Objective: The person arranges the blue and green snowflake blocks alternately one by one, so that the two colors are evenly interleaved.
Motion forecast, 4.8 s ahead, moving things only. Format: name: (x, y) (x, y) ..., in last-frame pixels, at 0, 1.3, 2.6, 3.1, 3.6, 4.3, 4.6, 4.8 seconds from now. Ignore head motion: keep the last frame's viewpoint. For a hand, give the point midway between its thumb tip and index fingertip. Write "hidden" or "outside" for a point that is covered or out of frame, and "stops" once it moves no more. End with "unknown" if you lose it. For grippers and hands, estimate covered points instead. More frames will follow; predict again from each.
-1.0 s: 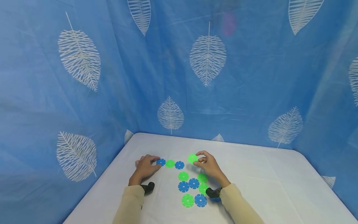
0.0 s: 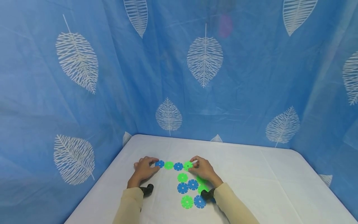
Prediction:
right hand: (191, 167) (190, 169) (194, 161) (202, 162) (211, 170) (217, 184) (217, 190) (216, 193)

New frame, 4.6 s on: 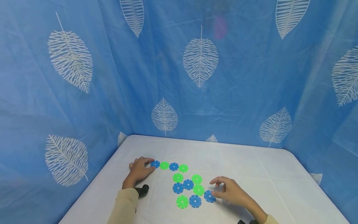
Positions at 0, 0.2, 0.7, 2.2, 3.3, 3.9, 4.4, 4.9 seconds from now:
blue snowflake block: (210, 196) (210, 196) (210, 196) (209, 197) (210, 198) (211, 187) (206, 172) (198, 161)
right hand: (212, 190) (211, 193) (211, 196) (210, 199) (210, 200) (211, 189) (206, 174) (199, 163)

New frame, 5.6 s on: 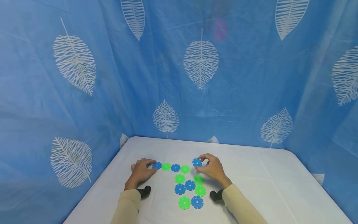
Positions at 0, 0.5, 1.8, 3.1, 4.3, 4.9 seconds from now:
right hand: (198, 165) (197, 169) (195, 171) (193, 162) (180, 174) (178, 180)

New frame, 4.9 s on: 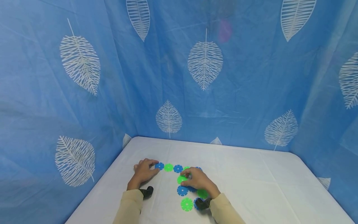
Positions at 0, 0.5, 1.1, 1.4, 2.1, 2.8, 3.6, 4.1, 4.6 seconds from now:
green snowflake block: (182, 180) (182, 180) (182, 180) (182, 179) (181, 180) (181, 180) (183, 174) (193, 169) (205, 167)
right hand: (181, 181) (182, 181) (183, 181) (183, 181) (183, 180) (183, 179) (185, 171) (197, 167) (208, 165)

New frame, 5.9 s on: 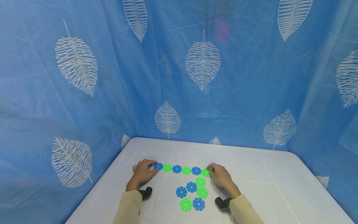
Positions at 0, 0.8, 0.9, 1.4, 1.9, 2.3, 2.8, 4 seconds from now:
right hand: (210, 171) (210, 172) (210, 171) (207, 169) (203, 167) (199, 167) (195, 173) (192, 187)

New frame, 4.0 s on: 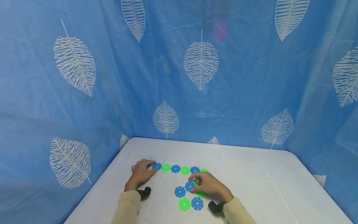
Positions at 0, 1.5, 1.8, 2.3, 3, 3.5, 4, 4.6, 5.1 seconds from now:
blue snowflake block: (190, 187) (190, 187) (190, 186) (189, 186) (188, 182) (191, 174) (202, 165) (213, 163) (214, 169)
right hand: (190, 187) (191, 189) (191, 188) (190, 188) (191, 182) (194, 172) (205, 163) (216, 161) (217, 168)

